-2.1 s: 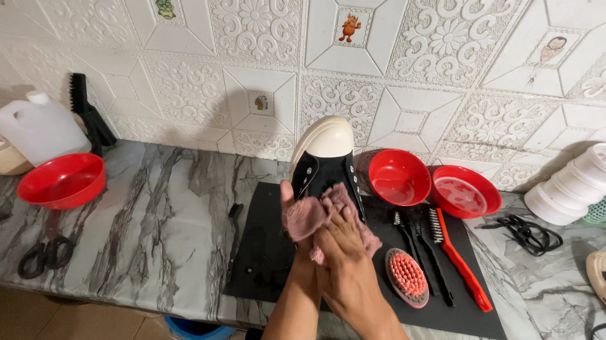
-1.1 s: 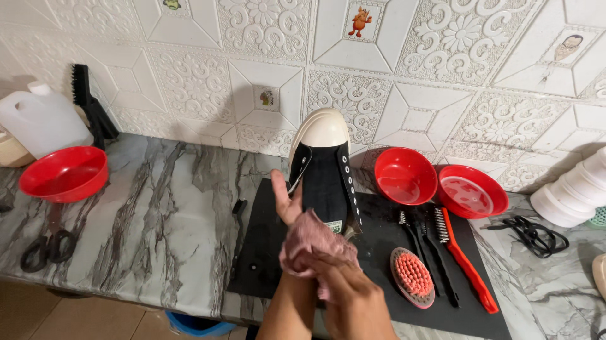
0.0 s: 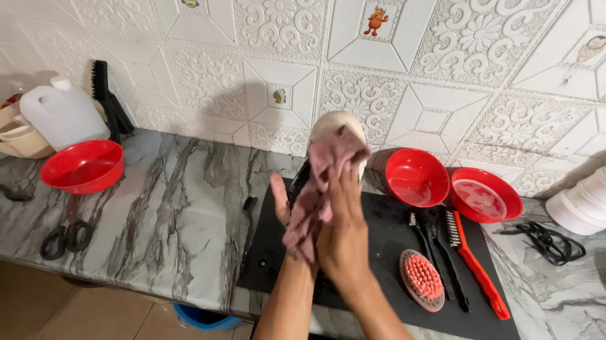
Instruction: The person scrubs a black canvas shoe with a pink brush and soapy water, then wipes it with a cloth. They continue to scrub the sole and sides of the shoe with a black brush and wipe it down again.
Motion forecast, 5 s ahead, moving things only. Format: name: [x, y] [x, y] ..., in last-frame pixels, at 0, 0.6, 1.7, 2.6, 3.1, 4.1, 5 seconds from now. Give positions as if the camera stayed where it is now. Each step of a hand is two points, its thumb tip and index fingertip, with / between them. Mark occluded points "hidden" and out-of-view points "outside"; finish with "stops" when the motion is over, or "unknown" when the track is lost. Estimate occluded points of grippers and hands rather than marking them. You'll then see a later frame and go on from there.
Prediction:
black canvas shoe without laces: [327, 170] [323, 178] [345, 189] [354, 214] [350, 172] [325, 158] [299, 174]
pink cloth: [322, 187] [343, 189] [368, 226] [412, 178] [343, 185] [344, 181] [368, 243]
left hand: [275, 176]/[340, 160] [278, 175]/[333, 153] [410, 228]/[412, 200] [340, 214]/[344, 200] [312, 186]/[351, 191] [324, 182]/[328, 180] [268, 188]/[300, 157]
right hand: [336, 216]/[336, 175] [336, 230]/[333, 202] [359, 244]/[349, 237] [395, 148]/[409, 138] [335, 211]/[319, 199] [353, 216]/[339, 180] [384, 290]/[361, 264]

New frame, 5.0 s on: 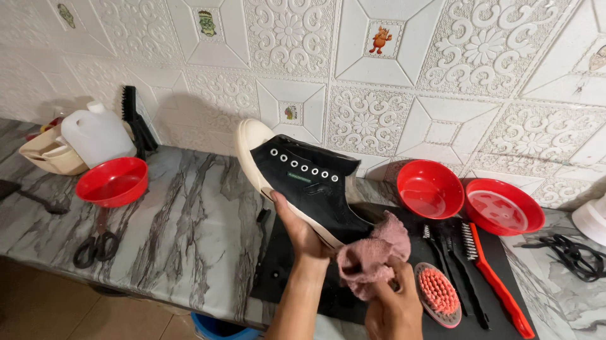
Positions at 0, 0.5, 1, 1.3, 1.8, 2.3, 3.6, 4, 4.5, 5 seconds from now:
black canvas shoe without laces: [305, 187] [378, 218] [360, 187] [362, 233] [334, 204] [329, 200] [366, 219] [355, 239] [282, 235] [264, 233]
pink cloth: [374, 255] [426, 167] [401, 227] [384, 151] [376, 208] [417, 271] [416, 159] [526, 197] [377, 227] [312, 238]
left hand: [275, 201]/[306, 172] [363, 251]/[364, 204] [351, 219]/[343, 181] [368, 239]/[360, 199] [291, 214]/[321, 189] [286, 206]/[338, 186] [346, 247]/[363, 210] [311, 245]/[334, 234] [247, 220]/[279, 209] [224, 227]/[251, 207]
right hand: [392, 302]/[367, 276] [431, 187]/[434, 172] [382, 245]/[388, 218] [390, 144]/[391, 134] [365, 219]/[362, 190] [416, 249]/[406, 244] [400, 179]/[392, 160] [577, 175]/[578, 175] [370, 253]/[375, 230] [321, 267]/[305, 246]

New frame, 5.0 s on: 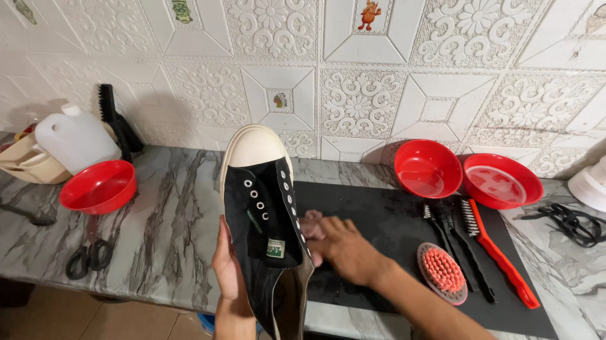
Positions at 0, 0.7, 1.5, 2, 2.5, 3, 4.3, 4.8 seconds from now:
black canvas shoe without laces: [265, 227] [341, 205] [363, 185] [369, 192] [348, 165] [346, 183] [360, 204] [360, 205]
pink cloth: [313, 227] [591, 241] [592, 264] stops
small black brush with white bristles: [442, 238] [442, 238] [442, 238] [442, 238] [439, 213] [452, 174] [458, 159] [412, 187]
left hand: [223, 225]/[249, 201] [309, 206]/[320, 185] [352, 188]/[350, 163] [357, 198]/[357, 165] [352, 187]/[329, 147] [334, 176]/[334, 156] [382, 200]/[366, 174] [385, 208]/[371, 176]
right hand: [325, 255]/[307, 236] [593, 209]/[546, 202] [482, 217]/[493, 225] [438, 243]/[451, 250] [454, 231]/[462, 239] [468, 186]/[466, 180] [459, 157]/[471, 181] [397, 188]/[430, 186]

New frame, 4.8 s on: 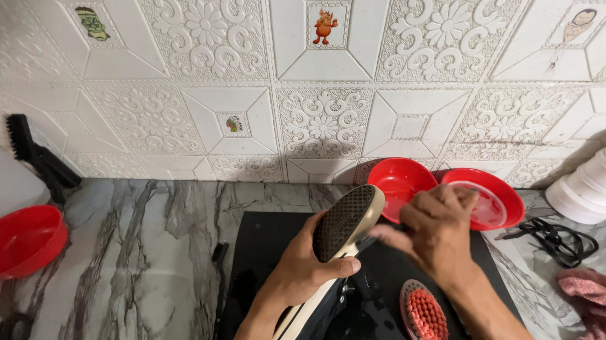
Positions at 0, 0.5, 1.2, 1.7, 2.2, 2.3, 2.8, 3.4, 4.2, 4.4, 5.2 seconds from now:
black canvas shoe without laces: [329, 260] [334, 266] [333, 271] [335, 274] [337, 270] [335, 271] [342, 269] [338, 273] [344, 271] stops
small black brush with white bristles: [388, 234] [375, 244] [370, 243] [370, 254] [375, 238] [376, 232] [373, 258] [382, 237] [387, 229] [392, 249] [400, 233]
left hand: [358, 270]/[342, 218] [359, 272]/[343, 221] [359, 274]/[345, 224] [360, 276]/[348, 227] [359, 278]/[350, 228] [358, 278]/[350, 229] [357, 286]/[355, 231] [361, 280]/[352, 229] [368, 286]/[358, 229] [361, 282]/[351, 227] [367, 280]/[352, 227]
right hand: [371, 236]/[409, 230] [370, 239]/[413, 238] [369, 239]/[411, 242] [380, 242]/[419, 235] [383, 232]/[426, 235] [377, 244]/[417, 240] [375, 246]/[419, 251] [383, 231]/[425, 238] [374, 232]/[419, 235] [379, 240]/[425, 244] [408, 208]/[422, 231]

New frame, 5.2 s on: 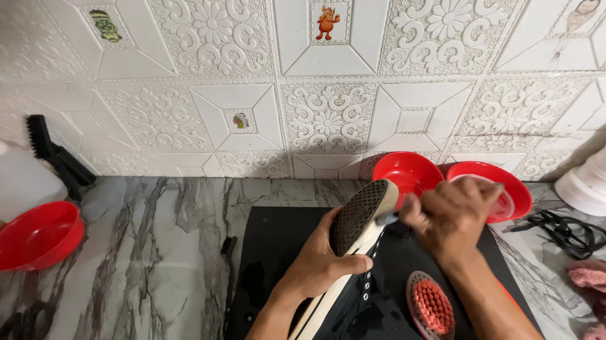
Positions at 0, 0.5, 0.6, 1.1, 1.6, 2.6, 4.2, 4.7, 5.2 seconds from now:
black canvas shoe without laces: [346, 257] [346, 258] [350, 260] [368, 254] [383, 258] [362, 257] [344, 237] [357, 249] [348, 243]
small black brush with white bristles: [402, 214] [394, 230] [404, 214] [431, 214] [442, 235] [453, 218] [437, 273] stops
left hand: [371, 266]/[356, 217] [370, 266]/[359, 217] [373, 267]/[362, 218] [391, 268]/[374, 213] [403, 279]/[392, 218] [384, 264]/[370, 209] [381, 245]/[315, 187] [350, 253]/[357, 197] [346, 248]/[347, 189]
right hand: [412, 197]/[425, 220] [406, 206]/[418, 225] [414, 198]/[428, 222] [444, 198]/[451, 220] [464, 220]/[469, 243] [466, 253]/[461, 237] unknown

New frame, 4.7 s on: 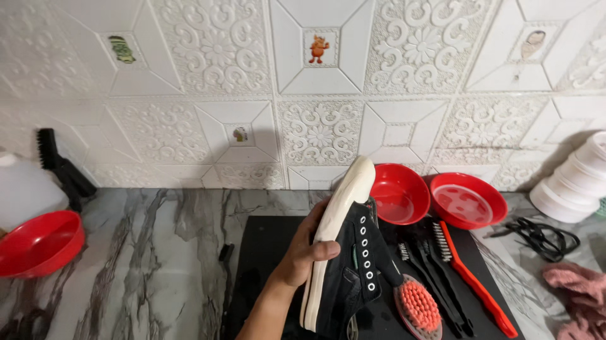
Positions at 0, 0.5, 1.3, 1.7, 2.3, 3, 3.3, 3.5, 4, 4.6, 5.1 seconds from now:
black canvas shoe without laces: [343, 250] [335, 247] [330, 252] [323, 243] [315, 234] [313, 248] [319, 252] [322, 258] [326, 251] [334, 251] [330, 248]
small black brush with white bristles: [422, 279] [422, 279] [422, 279] [422, 279] [422, 279] [422, 279] [414, 268] [419, 262] [481, 210] [488, 194] [395, 176]
left hand: [336, 253]/[342, 204] [332, 250]/[334, 198] [308, 232]/[314, 225] [307, 224]/[308, 225] [288, 214]/[298, 212] [305, 223]/[312, 219] [318, 231]/[322, 209] [325, 237]/[329, 207] [331, 237]/[324, 204] [344, 250]/[332, 207] [348, 255]/[336, 205]

